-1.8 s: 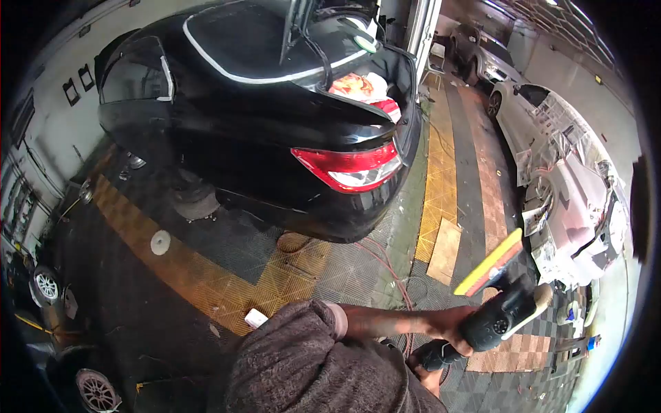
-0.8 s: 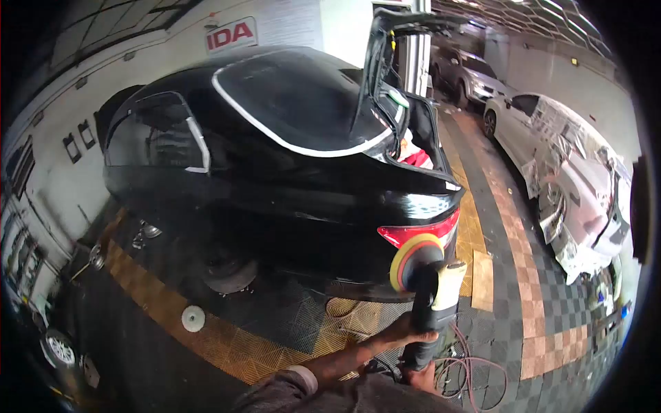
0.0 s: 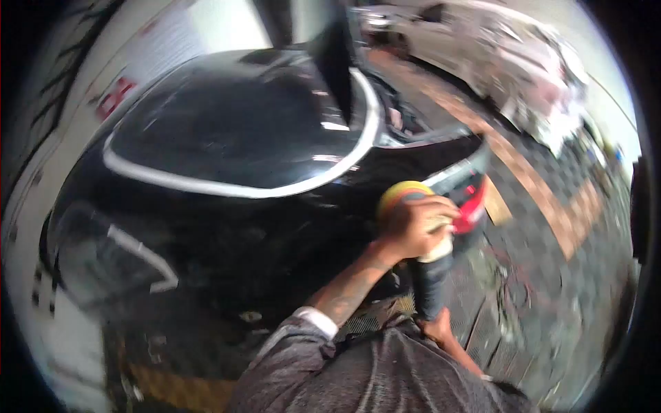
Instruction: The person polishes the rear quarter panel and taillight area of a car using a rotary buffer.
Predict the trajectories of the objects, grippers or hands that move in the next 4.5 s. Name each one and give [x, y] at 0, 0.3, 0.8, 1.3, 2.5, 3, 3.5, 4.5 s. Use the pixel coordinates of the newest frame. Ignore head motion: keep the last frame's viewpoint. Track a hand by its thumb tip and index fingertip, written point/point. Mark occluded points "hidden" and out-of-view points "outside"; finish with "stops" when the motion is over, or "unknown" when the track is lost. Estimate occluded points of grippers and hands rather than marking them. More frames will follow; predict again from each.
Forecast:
rotary polisher with yellow pad: [429, 253] [350, 285] [424, 259] [411, 265] [414, 258] [383, 269] [412, 259] [441, 250]
left hand: [444, 228]/[453, 217] [345, 267]/[350, 256] [441, 231]/[448, 211] [425, 231]/[432, 221] [432, 225]/[434, 215] [388, 237]/[397, 224] [431, 221]/[436, 217] [460, 212]/[462, 204]
right hand: [415, 318]/[420, 308] [369, 343]/[377, 328] [408, 325]/[413, 318] [405, 330]/[411, 324] [406, 327]/[411, 320] [394, 334]/[401, 323] [404, 330]/[409, 321] [437, 318]/[440, 311]

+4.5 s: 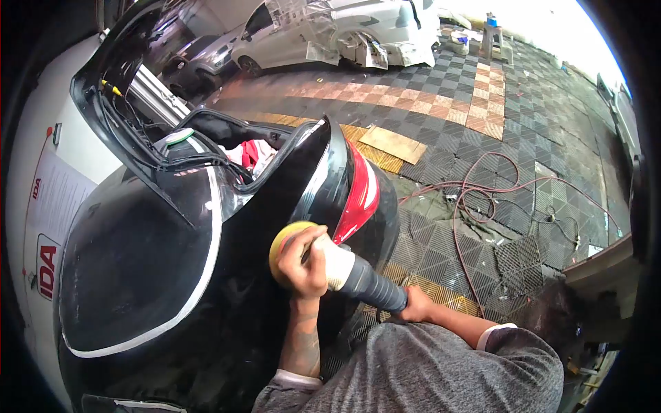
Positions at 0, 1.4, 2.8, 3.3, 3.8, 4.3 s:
rotary polisher with yellow pad: [341, 269] [352, 243] [363, 211] [364, 208] [336, 277] [369, 215]
left hand: [316, 243]/[318, 229] [336, 209]/[336, 197] [341, 172]/[338, 161] [345, 168]/[344, 159] [304, 259]/[303, 243] [353, 176]/[352, 167]
right hand: [394, 314]/[395, 304] [405, 292]/[406, 284] [425, 239]/[419, 232] [416, 255]/[414, 248] [405, 290]/[397, 279] [410, 268]/[407, 260]

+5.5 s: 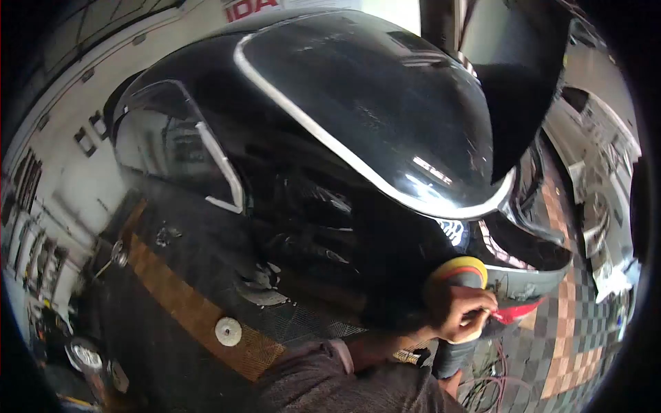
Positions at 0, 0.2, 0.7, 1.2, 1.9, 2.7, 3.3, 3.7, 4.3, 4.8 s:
rotary polisher with yellow pad: [459, 320] [430, 323] [470, 336] [440, 328] [459, 333] [491, 322] [495, 328] [500, 324] [514, 332] [472, 331]
left hand: [482, 314]/[492, 308] [445, 311]/[456, 305] [507, 320]/[516, 314] [465, 316]/[473, 308] [495, 316]/[503, 308] [527, 297]/[535, 290] [531, 309]/[535, 299] [538, 303]/[542, 297] [553, 312]/[558, 307] [510, 316]/[518, 308]
right hand: [432, 364]/[440, 357] [425, 370]/[435, 358] [430, 378]/[439, 369] [418, 373]/[426, 363] [435, 380]/[444, 368] [461, 387]/[462, 374] [461, 383]/[467, 371] [466, 376]/[474, 367] [466, 375]/[469, 372] [446, 379]/[455, 367]

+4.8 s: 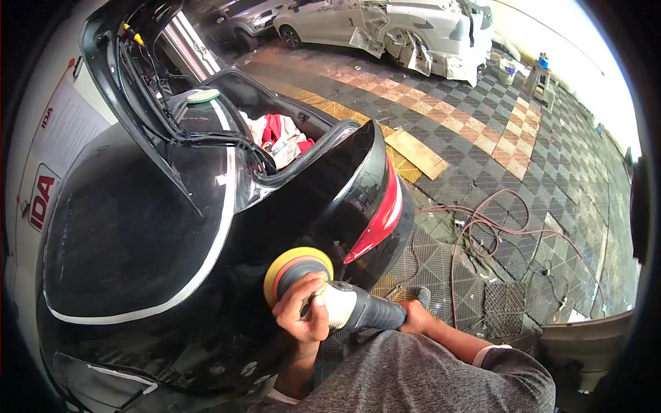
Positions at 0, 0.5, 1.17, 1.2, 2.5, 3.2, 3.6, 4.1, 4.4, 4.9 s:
rotary polisher with yellow pad: [339, 304] [399, 229] [411, 198] [413, 192] [407, 209] [420, 168] [423, 156] [419, 147] stops
left hand: [316, 296]/[318, 279] [396, 190]/[398, 178] [416, 155]/[409, 142] [418, 150]/[411, 137] [400, 170]/[394, 157] [410, 128]/[401, 119] [412, 112]/[403, 106] [408, 102]/[401, 96] stops
right hand: [393, 326]/[388, 311] [425, 287]/[427, 277] [444, 257]/[444, 249] [445, 253]/[445, 247] [456, 246]/[445, 233] [464, 193]/[453, 187] [468, 182]/[459, 178] [465, 181]/[457, 178] stops

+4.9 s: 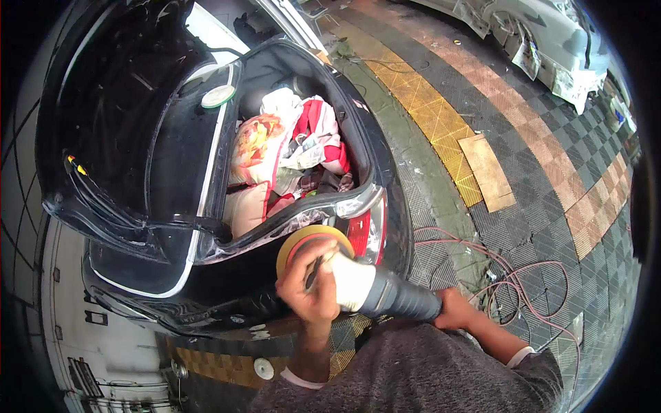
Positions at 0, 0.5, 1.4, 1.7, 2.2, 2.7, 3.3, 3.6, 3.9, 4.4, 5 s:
rotary polisher with yellow pad: [358, 286] [350, 295] [270, 346] [288, 340] [335, 314] [264, 339] [289, 335] [301, 337] [257, 345] [217, 351] [230, 351]
left hand: [322, 262]/[324, 240] [312, 283]/[314, 264] [229, 347]/[229, 333] [244, 340]/[245, 327] [287, 319]/[282, 307] [216, 350]/[217, 340] [240, 351]/[235, 339] [260, 348]/[256, 342] [214, 354]/[213, 351] [183, 351]/[187, 343] [198, 351]/[206, 342]
right hand: [429, 320]/[429, 307] [414, 332]/[415, 319] [338, 367]/[335, 352] [356, 367]/[355, 349] [386, 350]/[397, 336] [331, 366]/[332, 351] [347, 366]/[351, 354] [334, 366]/[343, 356] [293, 370]/[302, 364] [260, 375]/[264, 367] [269, 376]/[276, 370]

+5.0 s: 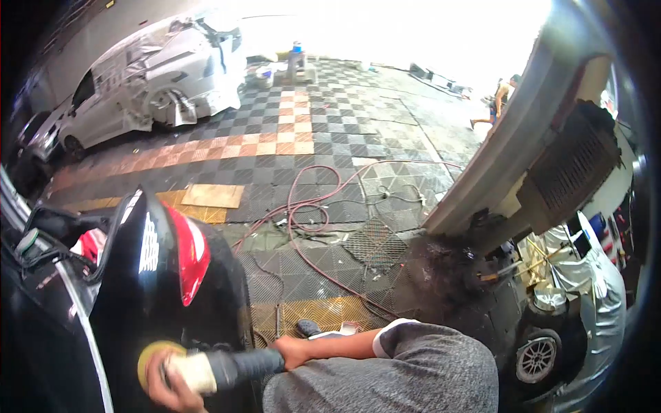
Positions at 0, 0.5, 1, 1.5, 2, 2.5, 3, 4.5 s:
rotary polisher with yellow pad: [207, 372] [199, 329] [205, 334] [204, 379] [193, 291] [192, 357] [189, 297] [174, 325]
left hand: [168, 369]/[162, 353] [165, 313]/[162, 300] [169, 318]/[167, 303] [164, 384]/[154, 363] [155, 267]/[155, 257] [153, 353]/[148, 333] [154, 273]/[155, 260] [134, 323]/[122, 305]
right hand: [278, 369]/[270, 360] [275, 347]/[269, 340] [272, 358]/[270, 349] [277, 369]/[267, 358] [270, 326]/[268, 317] [269, 360]/[260, 347] [263, 327]/[262, 319] [263, 335]/[262, 327]

